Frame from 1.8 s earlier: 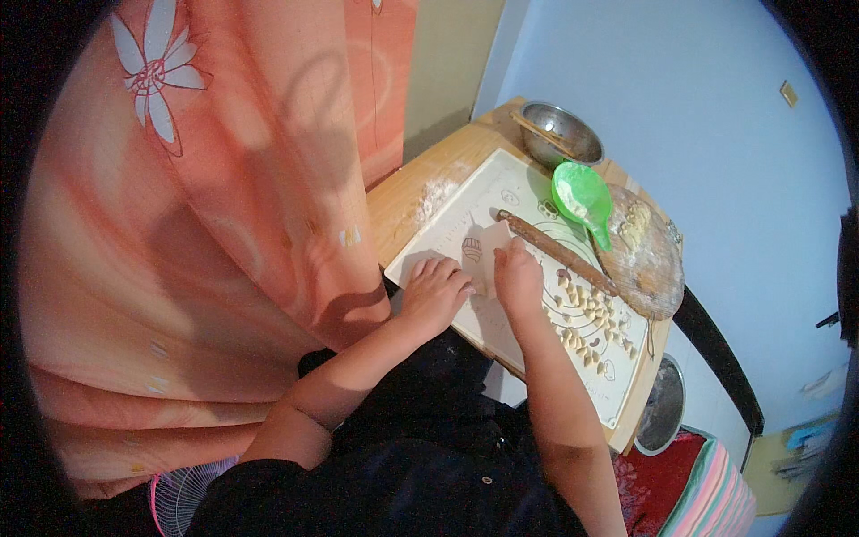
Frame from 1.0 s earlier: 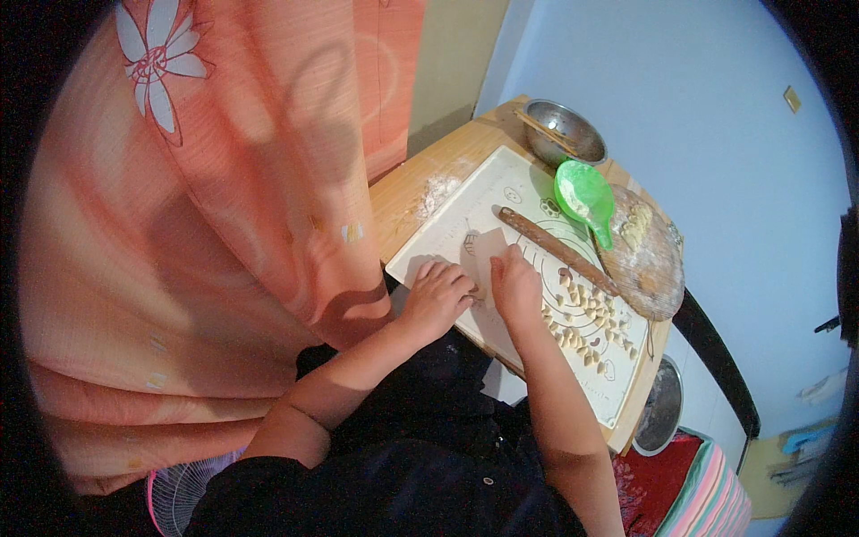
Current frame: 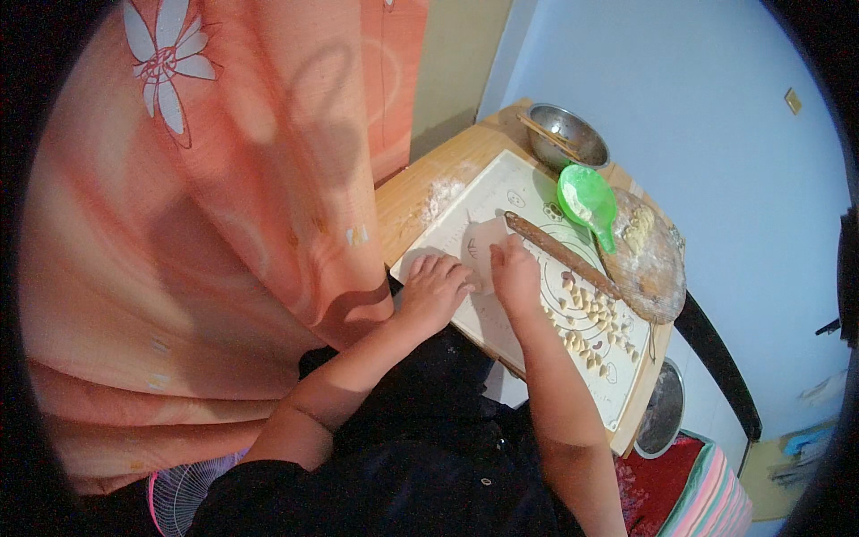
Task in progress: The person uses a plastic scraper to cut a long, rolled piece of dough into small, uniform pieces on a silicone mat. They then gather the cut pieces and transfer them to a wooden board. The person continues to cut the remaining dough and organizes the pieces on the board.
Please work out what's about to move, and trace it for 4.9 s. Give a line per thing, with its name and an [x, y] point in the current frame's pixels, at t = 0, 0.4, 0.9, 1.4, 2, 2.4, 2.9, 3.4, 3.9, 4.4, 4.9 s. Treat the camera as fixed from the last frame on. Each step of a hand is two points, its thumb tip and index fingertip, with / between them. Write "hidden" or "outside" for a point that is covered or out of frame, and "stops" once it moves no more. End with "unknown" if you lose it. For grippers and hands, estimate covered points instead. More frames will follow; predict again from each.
white plastic dough scraper: [489, 250] [489, 256] [480, 256] [477, 257] [486, 244] [481, 259] [491, 242] [467, 253] [485, 245] [471, 259] [482, 253]
left hand: [468, 286]/[465, 275] [457, 295]/[457, 284] [454, 300]/[458, 284] [457, 286]/[455, 278] [451, 293]/[451, 281] [459, 294]/[458, 282] [454, 288]/[451, 276] [454, 283]/[450, 275] [453, 290]/[452, 279] [456, 294]/[456, 281] [452, 288]/[451, 279]
right hand: [495, 247]/[506, 250] [495, 263]/[508, 265] [482, 258]/[496, 260] [482, 260]/[497, 262] [491, 241]/[504, 246] [483, 260]/[499, 262] [493, 238]/[507, 242] [474, 255]/[488, 256] [490, 244]/[504, 247] [477, 261]/[491, 263] [487, 254]/[502, 258]

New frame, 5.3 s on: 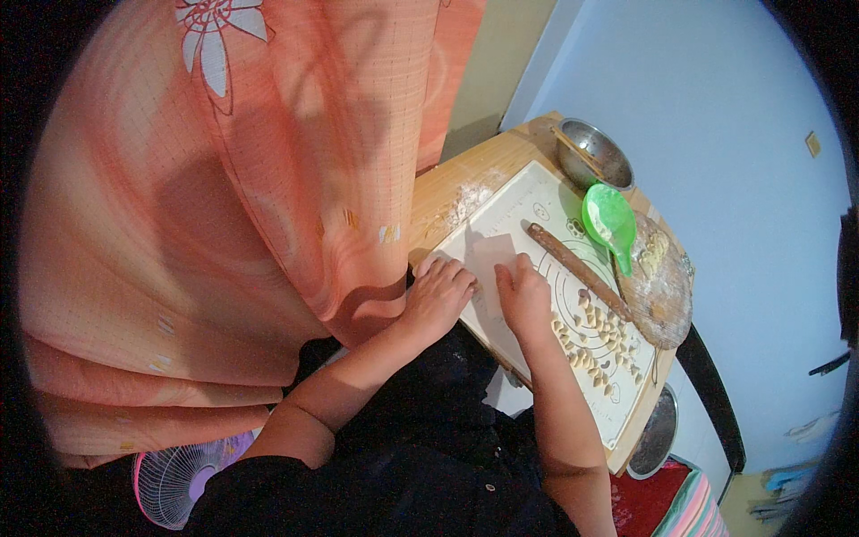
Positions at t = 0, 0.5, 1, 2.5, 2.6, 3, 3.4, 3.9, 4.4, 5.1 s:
white plastic dough scraper: [494, 263] [512, 249] [572, 284] [616, 428] [619, 429] [620, 418] [590, 373] [575, 348] [534, 287] [518, 250]
wooden rolling pin: [581, 270] [581, 270] [581, 270] [574, 275] [571, 272] [558, 232] stops
pile of cut dough pieces: [600, 341] [600, 341] [600, 341] [600, 341] [600, 341] [600, 341] [600, 341] [600, 341] [600, 341] [570, 326]
left hand: [473, 290]/[469, 282] [462, 296]/[464, 280] [464, 293]/[464, 285] [552, 261]/[563, 245] [543, 259]/[553, 244] [550, 252]/[561, 233] [542, 345]/[551, 319] [519, 342]/[539, 307] [495, 266]/[498, 256] [483, 271]/[494, 252]
right hand: [499, 268]/[515, 274] [514, 245]/[527, 251] [574, 283]/[583, 293] [617, 429]/[625, 422] [622, 432]/[624, 424] [616, 422]/[618, 417] [577, 386]/[577, 378] [534, 351]/[529, 344] [588, 412]/[589, 403] [580, 322]/[606, 301]

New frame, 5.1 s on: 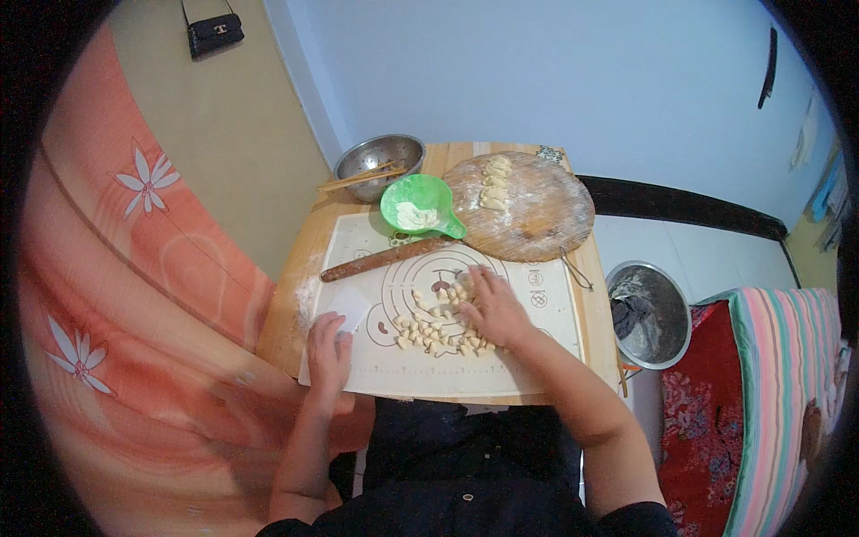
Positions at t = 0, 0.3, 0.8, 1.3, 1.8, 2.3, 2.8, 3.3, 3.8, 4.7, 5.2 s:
round ridged wooden board: [518, 207] [518, 207] [517, 208] [533, 236] stops
pile of cut dough pieces: [446, 322] [439, 318] [439, 308] [438, 306] [449, 322] [456, 322] [445, 310] stops
small dough piece: hidden hidden hidden hidden hidden [496, 330] [525, 313] [532, 307] [542, 297] [539, 279] [534, 287]
left hand: [352, 339]/[345, 321] [506, 399]/[518, 369] [483, 373]/[490, 346] [467, 342]/[476, 320] [453, 298]/[447, 276] [460, 301]/[463, 285] [420, 216]/[419, 204] [425, 230]/[424, 222] [518, 244]/[523, 244] [502, 309]/[507, 285] [508, 306]/[506, 273]
right hand: [462, 307]/[475, 267] [524, 281]/[539, 257] [573, 259]/[577, 260] [584, 303]/[586, 299] [538, 321]/[535, 312] [495, 335]/[491, 321] [517, 318]/[512, 310] [526, 314]/[518, 310] [537, 305]/[529, 302] [537, 283]/[541, 276] [537, 292]/[555, 245]

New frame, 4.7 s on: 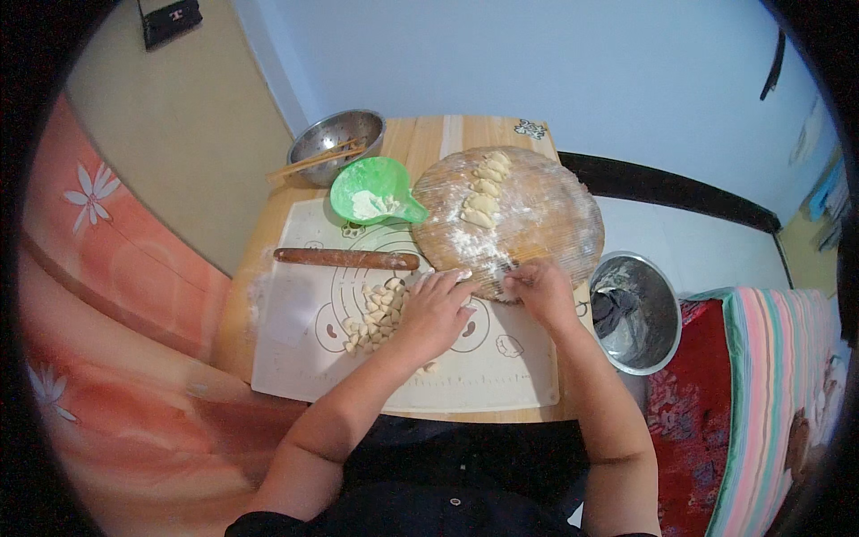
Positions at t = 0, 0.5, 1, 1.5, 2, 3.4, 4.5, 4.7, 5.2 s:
small dough piece: [509, 281] [504, 286] [506, 272] [558, 198] stops
small dough piece: hidden hidden hidden hidden hidden [507, 285] [537, 232] stops
left hand: [466, 311]/[473, 283] [474, 306]/[474, 268] [473, 311]/[473, 272] [460, 286]/[473, 271] [439, 271]/[457, 257] [455, 295]/[474, 270] [453, 298]/[472, 272] [456, 295]/[473, 275] [443, 282]/[461, 261]
right hand: [509, 281]/[514, 272] [509, 288]/[532, 235] [513, 276]/[539, 222] [532, 247]/[542, 230] [505, 280]/[498, 272] [512, 289]/[518, 283] [525, 245]/[532, 236] [508, 266]/[514, 246] [524, 244]/[522, 232]

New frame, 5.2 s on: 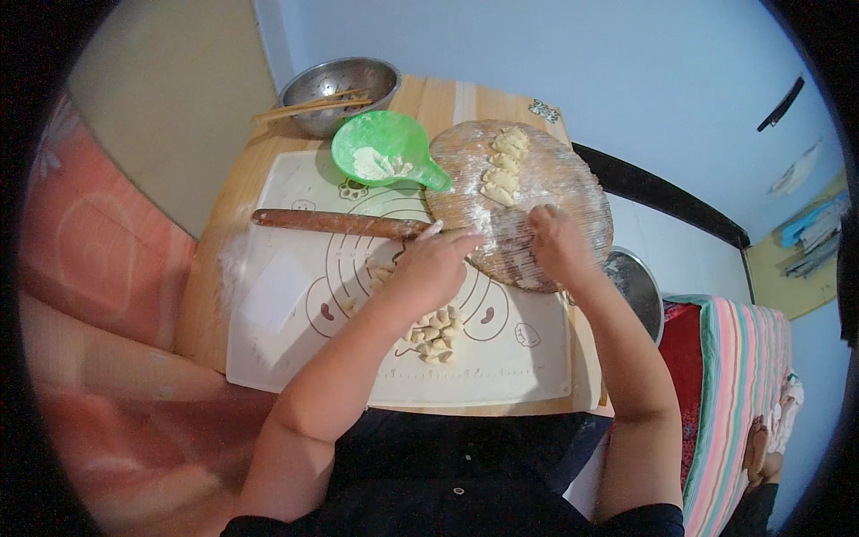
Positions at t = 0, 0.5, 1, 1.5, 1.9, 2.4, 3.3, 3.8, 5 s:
small dough piece: hidden hidden hidden [527, 272] [527, 264] [534, 263] [547, 261] [547, 265] [556, 203]
left hand: [456, 261]/[478, 240] [433, 219]/[446, 201] [463, 258]/[477, 241] [465, 272]/[480, 247] [459, 274]/[478, 251] [458, 275]/[478, 249] [460, 275]/[479, 249] [462, 276]/[480, 249] [480, 270]/[495, 253]
right hand: [540, 230]/[540, 217] [462, 276]/[446, 260] [525, 264]/[523, 252] [529, 275]/[530, 260] [525, 262]/[543, 189] [543, 226]/[547, 216] [561, 226]/[551, 247] [557, 265]/[548, 247] [491, 319]/[484, 301]

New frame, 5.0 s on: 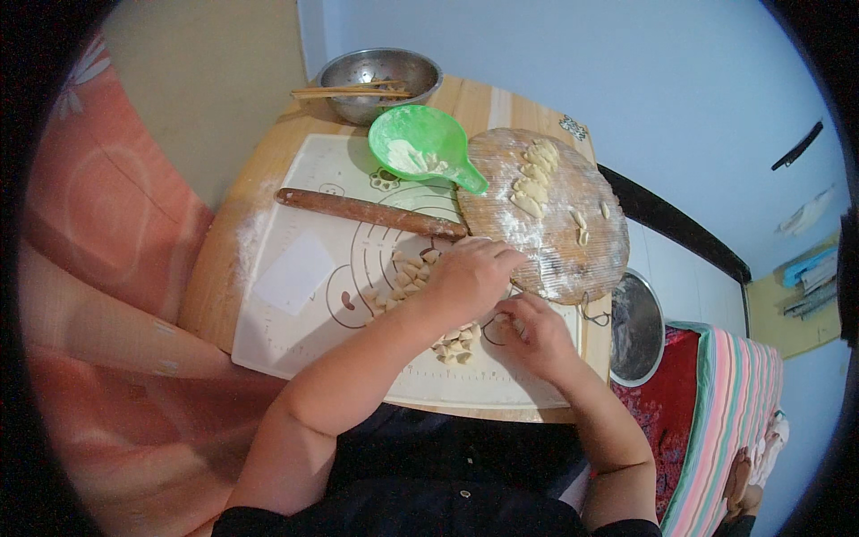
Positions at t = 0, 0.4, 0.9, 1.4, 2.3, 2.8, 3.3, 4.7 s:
small dough piece: [502, 317] [546, 278] [544, 286] [545, 282] [550, 243] [569, 253] [563, 261] [567, 203]
left hand: [503, 276]/[520, 261] [500, 290]/[518, 263] [499, 294]/[515, 266] stops
right hand: [508, 325]/[503, 307] [552, 281]/[550, 271] [546, 290]/[546, 277] [544, 287]/[561, 226] [549, 247]/[557, 217] [572, 247]/[569, 239] [564, 252]/[562, 248] [532, 301]/[532, 292]

